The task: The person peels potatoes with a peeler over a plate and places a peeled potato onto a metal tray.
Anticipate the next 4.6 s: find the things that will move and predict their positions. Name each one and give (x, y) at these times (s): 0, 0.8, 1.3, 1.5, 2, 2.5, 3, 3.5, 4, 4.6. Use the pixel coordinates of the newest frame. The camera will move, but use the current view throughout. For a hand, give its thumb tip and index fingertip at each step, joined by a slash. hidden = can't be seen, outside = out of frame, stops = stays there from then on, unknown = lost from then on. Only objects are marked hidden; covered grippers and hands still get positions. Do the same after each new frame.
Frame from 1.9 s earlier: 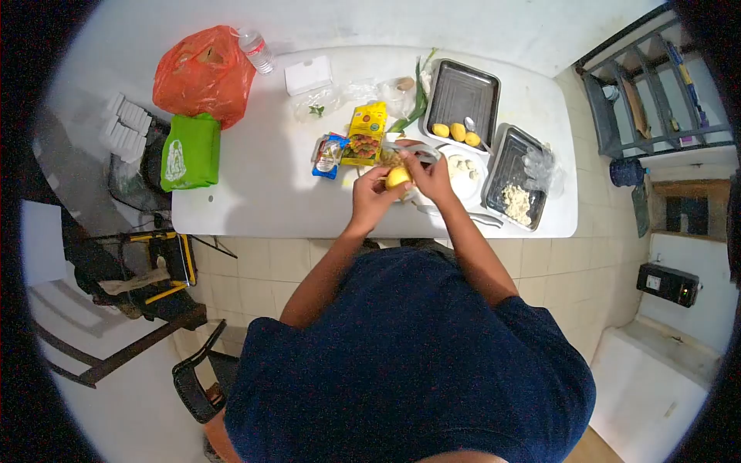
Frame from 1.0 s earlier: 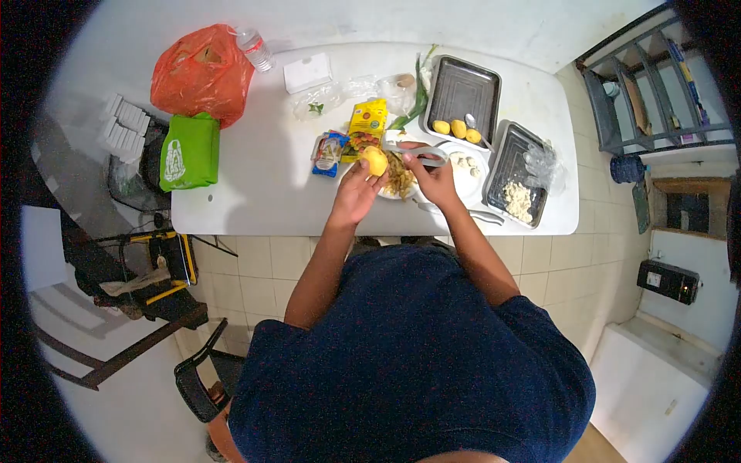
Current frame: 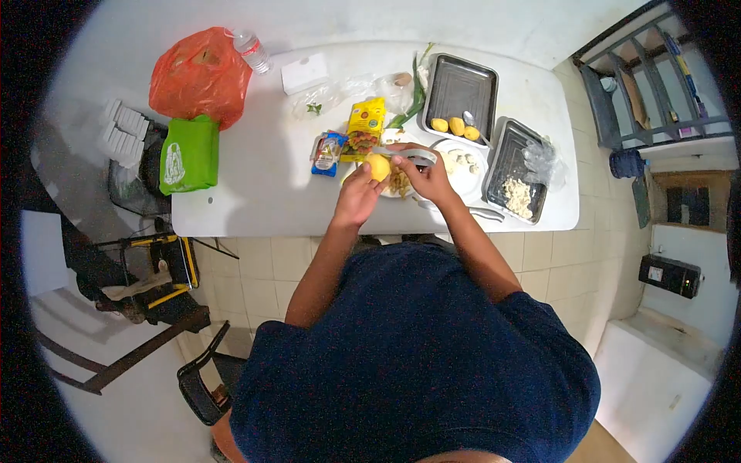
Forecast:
peeled yellow potato: (377, 167) (378, 167) (377, 164) (372, 162) (380, 170) (400, 164) (443, 122) (439, 112) (447, 108) (447, 108)
metal peeler: (410, 155) (426, 148) (424, 153) (404, 170) (403, 164) (420, 170) (457, 123) (445, 108) (450, 137) (418, 142)
left hand: (367, 166)/(377, 159) (363, 163)/(377, 157) (366, 165)/(373, 157) (373, 167)/(368, 157) (385, 171)/(375, 166) (407, 169)/(396, 158) (410, 162)/(403, 158) (396, 197)/(387, 194) (410, 151)/(402, 147) (396, 103)/(398, 97)
right hand: (396, 160)/(391, 150) (410, 152)/(405, 149) (408, 157)/(404, 152) (394, 172)/(390, 158) (395, 170)/(392, 149) (407, 181)/(414, 153) (449, 133)/(453, 111) (442, 120)/(437, 102) (443, 145)/(442, 126) (427, 157)/(411, 131)

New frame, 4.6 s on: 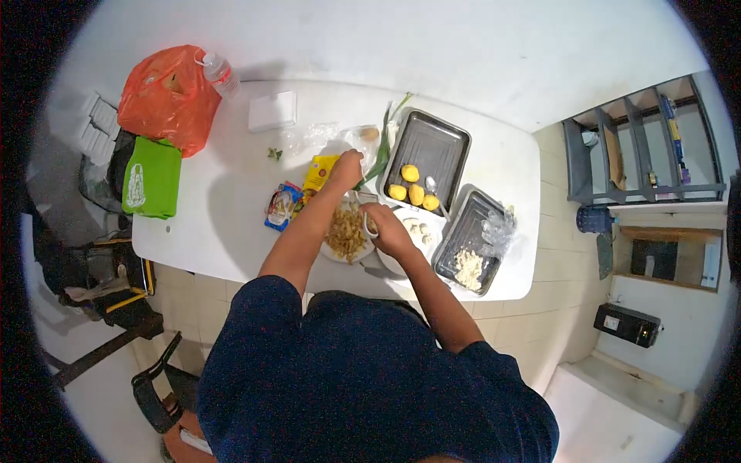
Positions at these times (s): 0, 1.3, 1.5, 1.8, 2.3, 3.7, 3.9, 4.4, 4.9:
potato: (369, 134) hidden hidden hidden (348, 196) (348, 253) (344, 256) (337, 250) (333, 249)
metal peeler: (369, 221) (374, 171) (380, 174) (386, 171) (380, 205) (380, 237) (375, 244) (363, 249) (359, 247)
left hand: (357, 165)/(360, 157) (364, 141)/(360, 128) (366, 141)/(364, 129) (368, 144)/(364, 130) (355, 188)/(357, 192) (346, 263)/(347, 241) (346, 268)/(347, 247) (343, 258)/(335, 242) (343, 257)/(328, 242)
right hand: (376, 236)/(363, 209) (376, 188)/(367, 160) (380, 188)/(376, 163) (376, 171)/(383, 159) (376, 207)/(375, 195) (368, 248)/(370, 249) (363, 253)/(365, 253) (354, 257)/(351, 253) (350, 254)/(348, 248)

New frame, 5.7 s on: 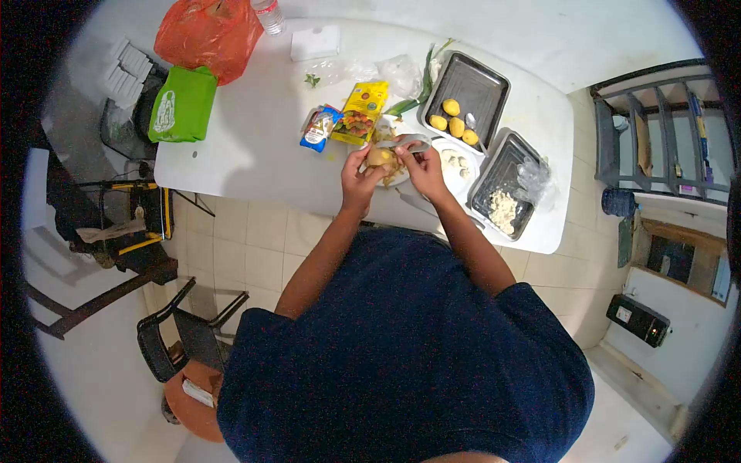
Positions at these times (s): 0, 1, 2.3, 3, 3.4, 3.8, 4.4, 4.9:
left hand: (385, 167)/(374, 148) (378, 166)/(374, 154) (378, 157)/(374, 151) (376, 159)/(374, 149) (374, 157)/(378, 148) (382, 164)/(388, 152) (371, 159)/(369, 149) (372, 164)/(369, 154)

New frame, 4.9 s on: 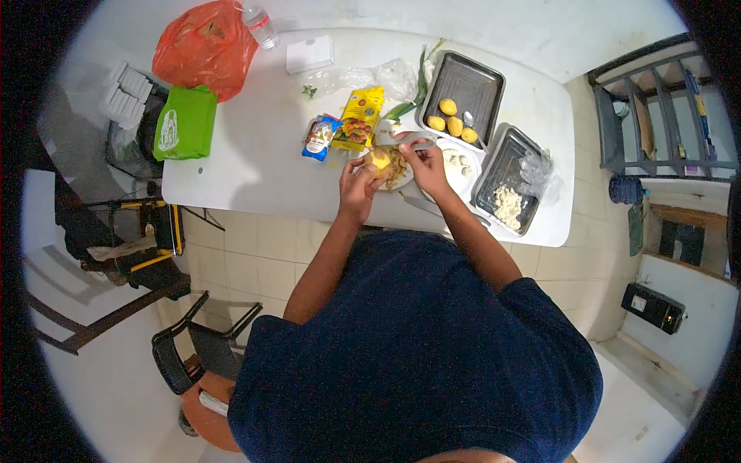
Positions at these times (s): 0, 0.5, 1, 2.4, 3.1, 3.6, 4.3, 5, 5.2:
potato: (377, 161) (377, 160) (391, 161) (392, 162) (388, 163) (374, 155) (374, 161) (392, 167) (385, 156)
metal peeler: (415, 140) (407, 145) (411, 141) (415, 136) (418, 139) (414, 146) (406, 156) (413, 138) (418, 137)
left hand: (371, 168)/(368, 159) (377, 161)/(366, 155) (390, 168)/(381, 160) (387, 169)/(381, 157) (382, 170)/(378, 156) (382, 163)/(366, 152) (381, 164)/(365, 163) (399, 175)/(383, 166) (394, 166)/(377, 154)
right hand: (401, 147)/(403, 152) (397, 153)/(395, 153) (400, 148)/(398, 147) (401, 141)/(400, 144) (404, 141)/(404, 145) (401, 153)/(398, 147) (397, 161)/(392, 152) (400, 143)/(396, 138) (404, 144)/(401, 136)

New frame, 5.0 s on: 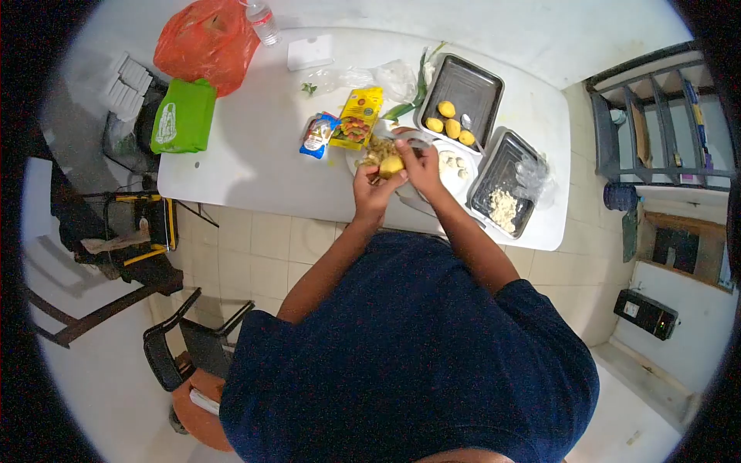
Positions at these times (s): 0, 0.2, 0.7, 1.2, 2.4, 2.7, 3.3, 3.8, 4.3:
potato: (390, 166) (384, 154) (383, 152) (382, 151) (382, 154) (386, 156) (382, 159) (394, 164) (381, 159)
left hand: (397, 174)/(381, 164) (392, 165)/(375, 153) (389, 157)/(378, 149) (390, 157)/(379, 150) (391, 162)/(377, 150) (391, 165)/(382, 148) (381, 155)/(377, 148) (398, 169)/(390, 157) (388, 163)/(377, 152)

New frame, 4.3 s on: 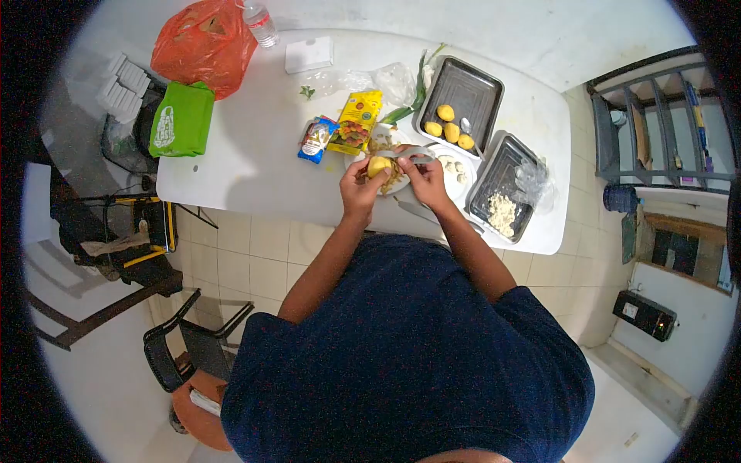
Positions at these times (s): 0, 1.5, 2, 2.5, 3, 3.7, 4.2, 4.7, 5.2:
metal peeler: (412, 154) (417, 140) (413, 153) (402, 162) (393, 169) (415, 148) (404, 155) (410, 154) (413, 151)
left hand: (386, 171)/(375, 159) (395, 181)/(385, 164) (362, 164)/(363, 156) (374, 165)/(359, 163) (374, 167)/(359, 164) (366, 162)/(362, 157) (376, 163)/(371, 153) (380, 165)/(378, 156) (385, 169)/(385, 158)
right hand: (401, 159)/(396, 157) (403, 146)/(402, 149) (398, 160)/(395, 153) (394, 167)/(390, 158) (388, 171)/(384, 158) (401, 153)/(398, 148) (394, 162)/(390, 154) (398, 158)/(394, 151) (400, 156)/(397, 147)

